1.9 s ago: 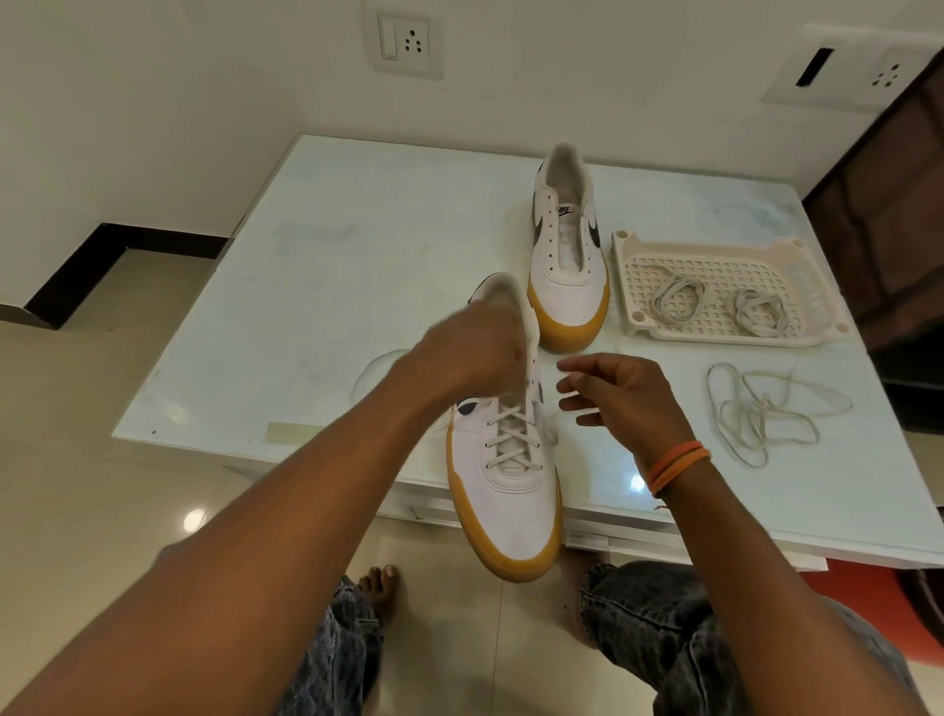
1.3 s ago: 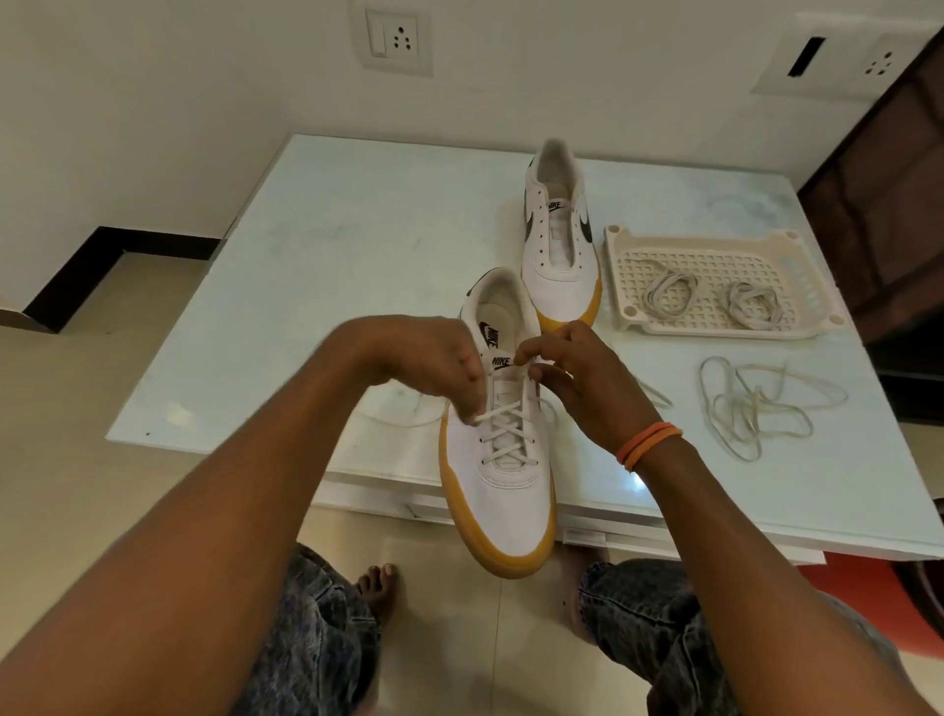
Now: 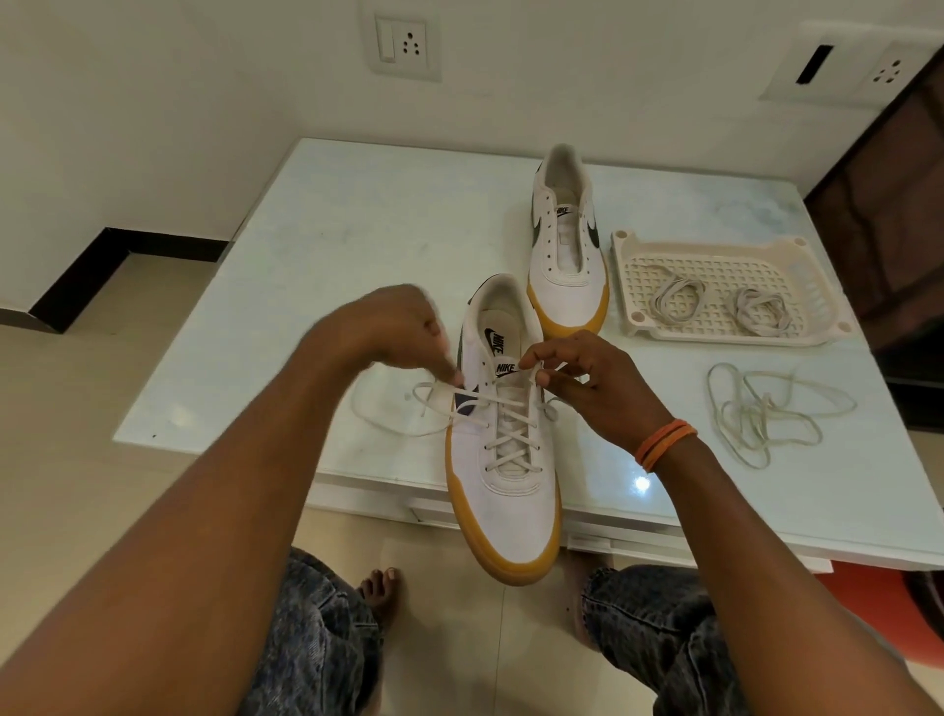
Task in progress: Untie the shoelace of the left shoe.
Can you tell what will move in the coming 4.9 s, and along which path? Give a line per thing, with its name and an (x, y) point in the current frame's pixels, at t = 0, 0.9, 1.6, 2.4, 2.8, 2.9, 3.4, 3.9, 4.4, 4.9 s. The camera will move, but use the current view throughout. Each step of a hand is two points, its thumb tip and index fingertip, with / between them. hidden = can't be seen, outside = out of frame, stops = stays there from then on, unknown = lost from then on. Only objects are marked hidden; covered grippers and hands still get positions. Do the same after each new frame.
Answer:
white shoelace: (490, 403) (511, 421) (512, 426) (457, 402) (496, 420) (496, 419) (516, 423) stops
left hand: (473, 377)/(453, 366) (517, 405)/(508, 408) (519, 405)/(512, 408) (345, 320)/(344, 312) (504, 354)/(499, 319) (511, 362)/(503, 349) stops
right hand: (537, 375)/(520, 365) (539, 376)/(525, 363) (544, 374)/(529, 363) (545, 375)/(532, 365) (502, 410)/(505, 407) (501, 405)/(506, 410) (520, 397)/(535, 403) (590, 398)/(595, 412) (586, 390)/(580, 413) (607, 363)/(601, 391)

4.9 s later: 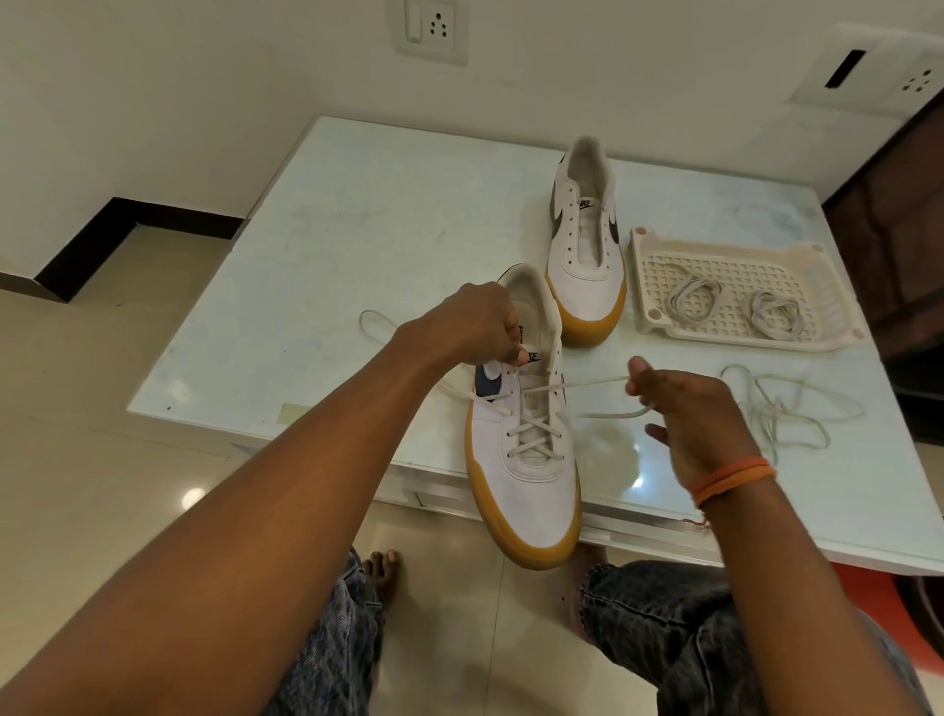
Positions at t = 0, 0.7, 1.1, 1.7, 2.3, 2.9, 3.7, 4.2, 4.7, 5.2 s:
white shoelace: (538, 415) (539, 417) (535, 420) (535, 420) (537, 422) (561, 426) (527, 427) (516, 429) (537, 425) (522, 430)
left hand: (528, 355)/(515, 342) (527, 356)/(517, 345) (527, 355)/(517, 344) (528, 357)/(518, 346) (537, 379)/(512, 351) (524, 381)/(511, 350) (522, 370)/(515, 344) stops
right hand: (628, 357)/(621, 385) (627, 379)/(648, 399) (547, 379)/(571, 391) (546, 386)/(563, 388) (550, 384)/(571, 394) (656, 358)/(667, 371) (547, 417)/(544, 417) (523, 416)/(527, 412) (586, 409)/(587, 407) (539, 417)/(538, 414)

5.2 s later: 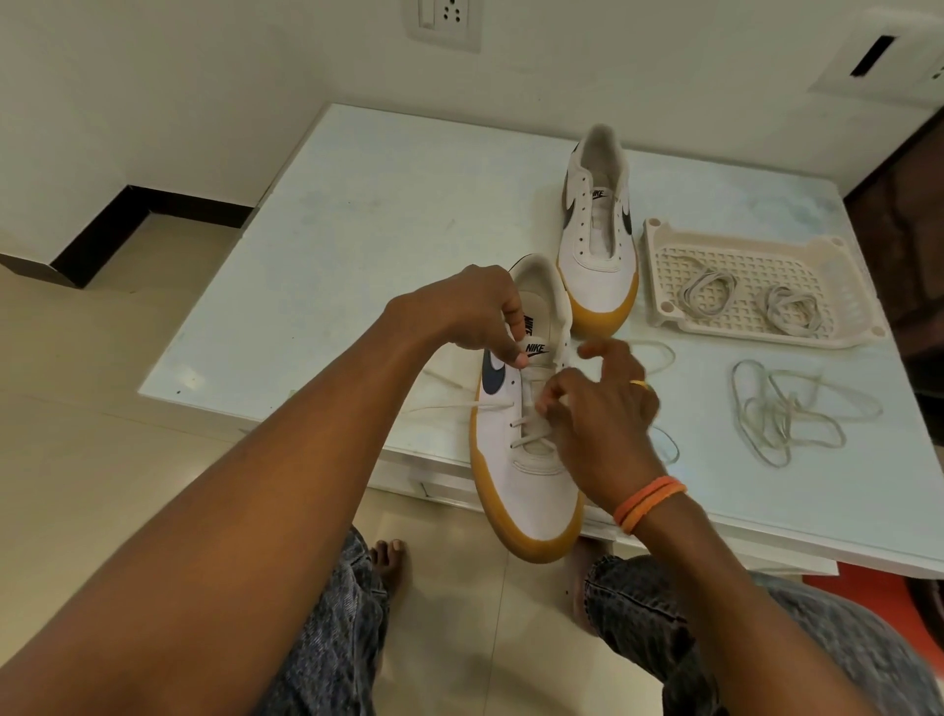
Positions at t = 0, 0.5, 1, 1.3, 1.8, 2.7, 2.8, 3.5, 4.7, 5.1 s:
white shoelace: (529, 421) (537, 418) (558, 411) (538, 418) (558, 411) (556, 413) (566, 413) (597, 450) (532, 430) (530, 422)
left hand: (531, 361)/(521, 338) (532, 361)/(520, 338) (532, 361)/(520, 337) (531, 360)/(521, 337) (532, 361)/(520, 338) (524, 365)/(518, 341) (524, 366)/(518, 341) (552, 398)/(543, 363) (536, 412)/(518, 381) (496, 397)/(473, 373)
right hand: (547, 408)/(546, 405) (548, 394)/(556, 390) (643, 387)/(649, 384) (540, 394)/(562, 393) (597, 385)/(617, 376) (589, 358)/(572, 370) (625, 342)/(590, 355) (740, 366)/(723, 395) (584, 368)/(537, 351) (590, 366)/(544, 354)

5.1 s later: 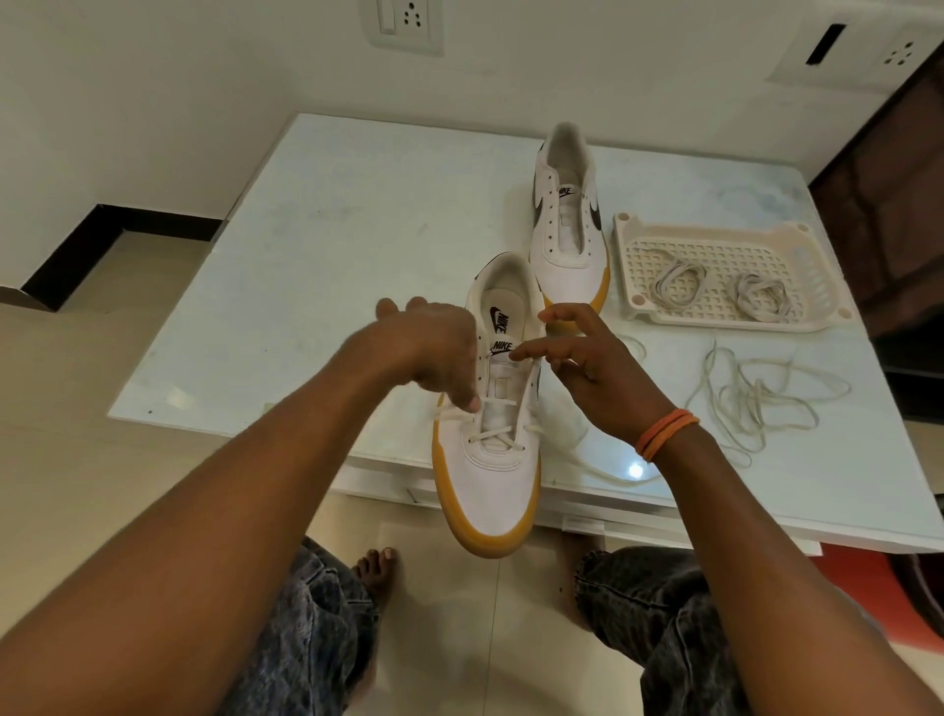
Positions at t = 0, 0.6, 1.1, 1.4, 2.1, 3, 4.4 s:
white shoelace: (503, 422) (500, 429) (482, 423) (473, 401) (474, 412) (471, 410) (472, 423)
left hand: (467, 399)/(444, 376) (516, 407)/(503, 387) (506, 394)/(492, 381) (390, 349)/(368, 336) (461, 370)/(439, 370) (441, 367)/(436, 364) (480, 394)/(469, 387)
right hand: (562, 363)/(515, 353) (553, 377)/(559, 356) (503, 427)/(540, 460) (501, 430)/(542, 460) (502, 429)/(541, 450) (501, 427)/(542, 463) (520, 391)/(501, 351)

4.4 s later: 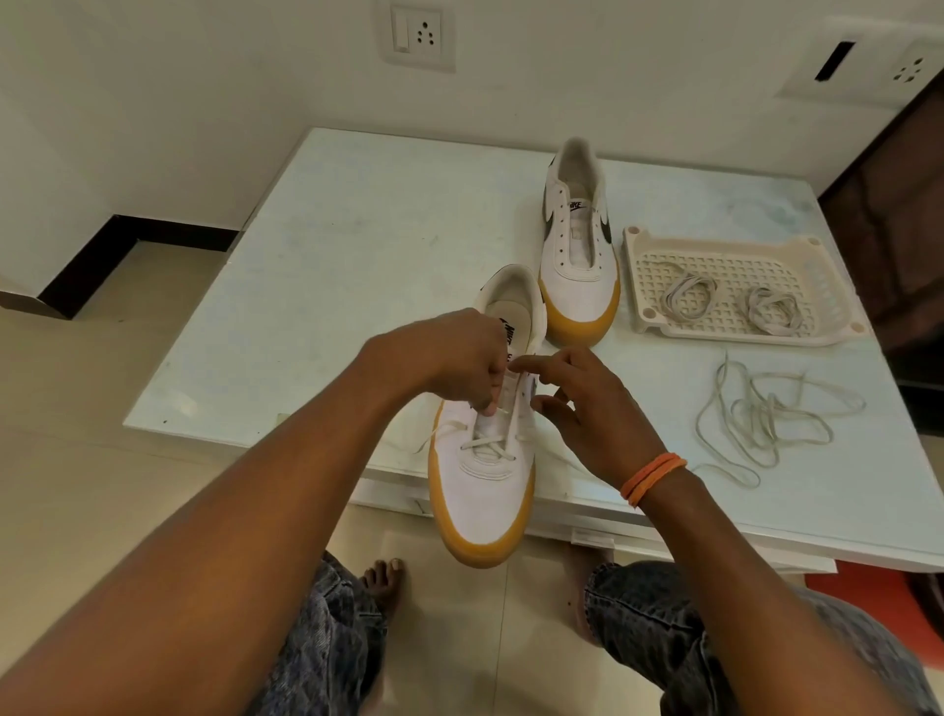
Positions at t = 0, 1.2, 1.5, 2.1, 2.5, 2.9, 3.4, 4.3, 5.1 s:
white sneaker with gum sole: (487, 424) (487, 448) (495, 434) (488, 449) (487, 448) (488, 422) (487, 439) (487, 422) (486, 421)
white shoelace: (485, 435) (487, 450) (492, 448) (486, 449) (484, 448) (453, 430) (479, 445) (447, 428) (451, 430)
left hand: (493, 407)/(483, 400) (501, 446)/(482, 438) (503, 441)/(471, 438) (512, 445)/(490, 434) (515, 449)/(493, 434) (399, 412)/(386, 387) (478, 433)/(465, 421) (401, 385)/(393, 368) (431, 392)/(421, 374)
right hand: (533, 404)/(514, 364) (526, 388)/(521, 372) (531, 388)/(526, 374) (527, 388)/(523, 376) (527, 389)/(522, 376) (529, 389)/(525, 376) (528, 390)/(525, 379) stops

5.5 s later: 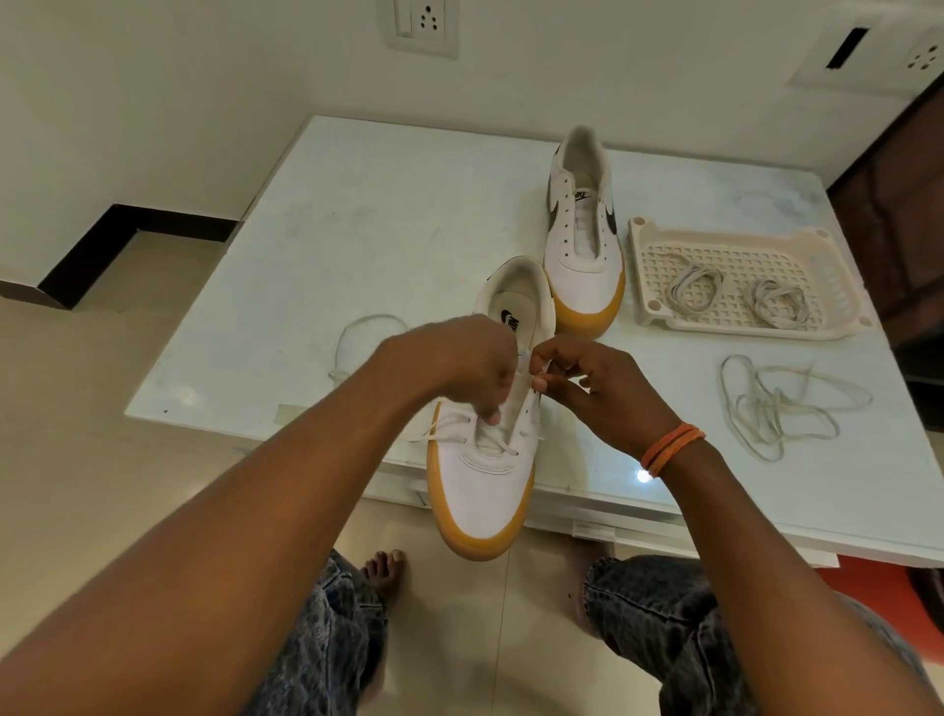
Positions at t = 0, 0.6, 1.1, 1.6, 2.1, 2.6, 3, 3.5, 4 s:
white sneaker with gum sole: (487, 427) (485, 436) (488, 431) (490, 412) (508, 408) (512, 408) stops
white shoelace: (468, 430) (464, 434) (461, 430) (435, 426) (468, 431) (483, 431) (496, 426) (484, 434) (487, 438)
left hand: (500, 421)/(492, 403) (503, 423)/(505, 406) (495, 419)/(487, 400) (368, 406)/(358, 389) (517, 337)/(483, 357) (514, 345)/(493, 346) stops
right hand: (535, 383)/(531, 373) (534, 439)/(533, 377) (519, 433)/(531, 375) (518, 395)/(541, 377) (541, 374)/(541, 351) (515, 420)/(517, 423) (579, 396)/(560, 406) (529, 412)/(532, 415) (567, 381)/(574, 364)

